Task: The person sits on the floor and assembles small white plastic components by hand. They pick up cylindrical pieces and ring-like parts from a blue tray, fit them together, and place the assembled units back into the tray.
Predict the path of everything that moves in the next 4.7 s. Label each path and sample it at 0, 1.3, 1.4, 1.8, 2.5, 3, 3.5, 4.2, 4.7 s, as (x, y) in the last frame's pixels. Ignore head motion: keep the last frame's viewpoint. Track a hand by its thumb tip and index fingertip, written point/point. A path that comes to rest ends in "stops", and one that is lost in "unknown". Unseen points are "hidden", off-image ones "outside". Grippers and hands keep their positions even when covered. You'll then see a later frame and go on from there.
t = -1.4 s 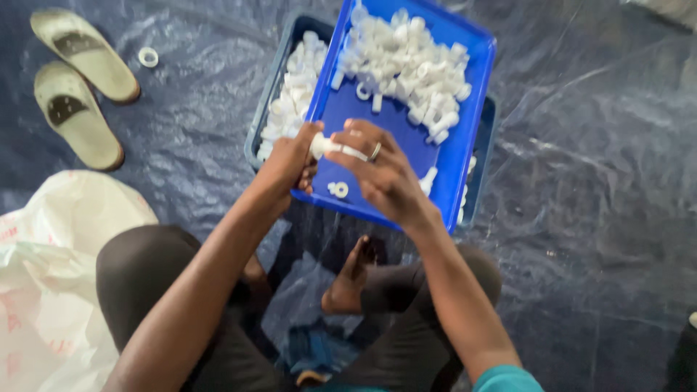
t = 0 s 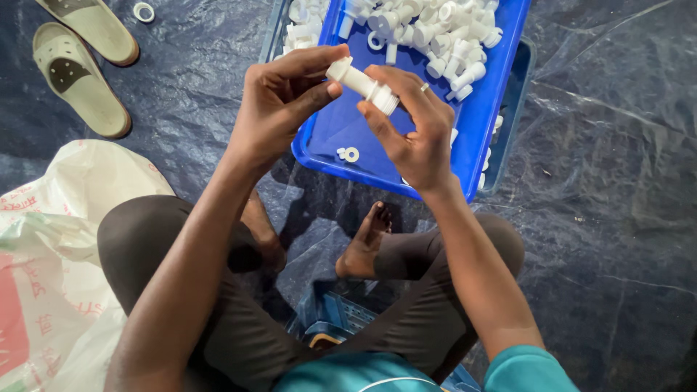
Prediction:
white plastic tap body: (366, 87) (347, 96) (346, 98) (342, 101) (354, 97) (340, 122) (319, 92) (326, 96) (341, 99)
white plastic ring nut: (339, 69) (322, 72) (322, 73) (321, 78) (331, 70) (320, 96) (290, 64) (305, 71) (317, 68)
left hand: (340, 89)/(344, 51) (316, 75)/(316, 61) (313, 76)/(312, 65) (310, 71)/(319, 81) (319, 77)/(328, 56) (314, 92)/(316, 80) (275, 58)/(289, 44) (291, 62)/(313, 52) (302, 66)/(322, 58)
right hand: (363, 106)/(375, 73) (334, 114)/(363, 84) (334, 115)/(364, 89) (344, 112)/(360, 102) (344, 107)/(361, 102) (365, 97)/(329, 139) (341, 116)/(327, 104) (335, 117)/(348, 84) (345, 121)/(346, 97)

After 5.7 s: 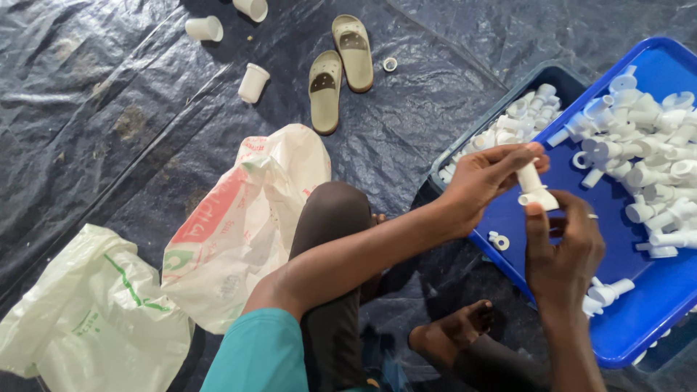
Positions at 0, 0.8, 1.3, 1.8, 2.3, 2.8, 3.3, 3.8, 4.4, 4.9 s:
white plastic tap body: (534, 187) (543, 194) (507, 216) (552, 228) (524, 177) hidden hidden hidden hidden hidden
white plastic ring nut: hidden hidden hidden (547, 204) (551, 151) hidden hidden hidden hidden hidden
white plastic tap body: (611, 291) (611, 291) (611, 291) (611, 291) (604, 283) (599, 277) (563, 242) (571, 224) (586, 208) (579, 195)
white plastic ring nut: (552, 295) (552, 295) (552, 295) (552, 295) (552, 295) (552, 295) (552, 295) (552, 246) (551, 187) (545, 181)
left hand: (527, 154)/(541, 155) (535, 157)/(551, 163) (526, 179)/(553, 167) (533, 171)/(579, 167) (533, 167)/(542, 165) (474, 141)/(471, 141) (534, 222)/(535, 212) (497, 245)/(500, 246) (548, 191)/(548, 190) (537, 176)/(532, 185)
right hand: (530, 203)/(540, 201) (542, 206)/(537, 212) (504, 218)/(502, 218) (582, 227)/(536, 256) (549, 226)/(568, 219) (543, 293)/(561, 271) (538, 253)/(552, 238) (580, 240)/(588, 206) (616, 220)/(615, 202) (570, 210)/(593, 189)

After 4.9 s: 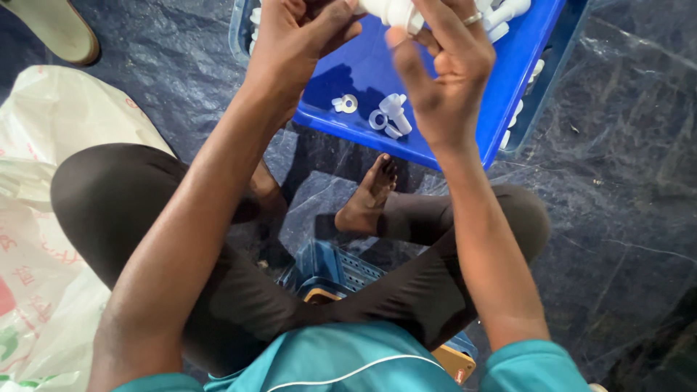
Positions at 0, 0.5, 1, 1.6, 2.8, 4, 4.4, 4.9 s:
white plastic tap body: (392, 10) (392, 14) (392, 16) (386, 16) (392, 17) (371, 28) (398, 20) (396, 26)
left hand: (350, 0)/(350, 16) outside/(345, 21) outside/(342, 3) outside outside outside/(326, 1) outside/(335, 6) outside/(335, 13)
right hand: (397, 33)/outside (386, 36)/(405, 2) (400, 29)/(389, 22) (380, 33)/(395, 2) (412, 23)/(383, 23) (359, 53)/(380, 17) (389, 37)/(410, 35) (414, 21)/(399, 29)

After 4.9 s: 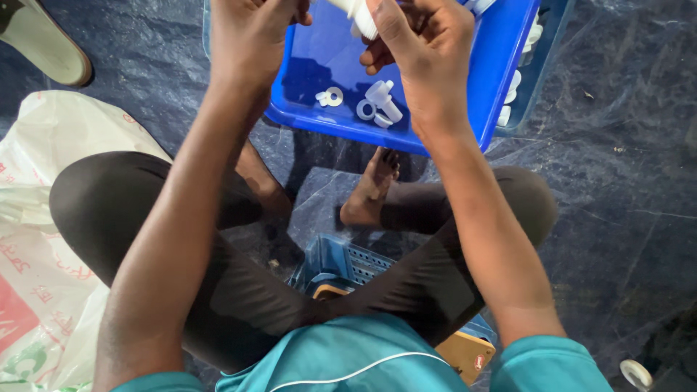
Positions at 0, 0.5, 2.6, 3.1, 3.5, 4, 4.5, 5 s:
white plastic tap body: (358, 12) (337, 12) (361, 6) (357, 11) (357, 6) (314, 27) (315, 45) (333, 76)
white plastic ring nut: hidden (294, 5) hidden outside outside (289, 6) hidden hidden
left hand: outside/(304, 5) outside/(284, 15) outside outside outside outside outside outside
right hand: (379, 4)/(368, 14) (336, 40)/outside (378, 4)/outside outside/(380, 26) (367, 27)/(360, 1) (325, 58)/(329, 13) (354, 32)/(319, 81) (356, 39)/(315, 67)

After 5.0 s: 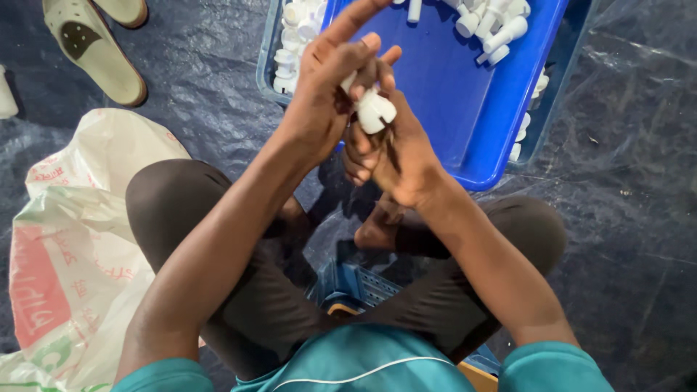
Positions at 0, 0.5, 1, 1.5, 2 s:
white plastic tap body: (370, 107) (368, 105) (381, 109) (369, 89) (391, 127)
white plastic ring nut: hidden hidden (362, 88) (343, 77) (372, 111)
left hand: (373, 41)/outside (359, 36)/outside (400, 74)/(413, 32) (397, 57)/(390, 0) (416, 101)/(445, 66)
right hand: (392, 77)/(354, 99) (383, 93)/(349, 121) (391, 83)/(367, 97) (378, 108)/(392, 76) (401, 98)/(376, 108)

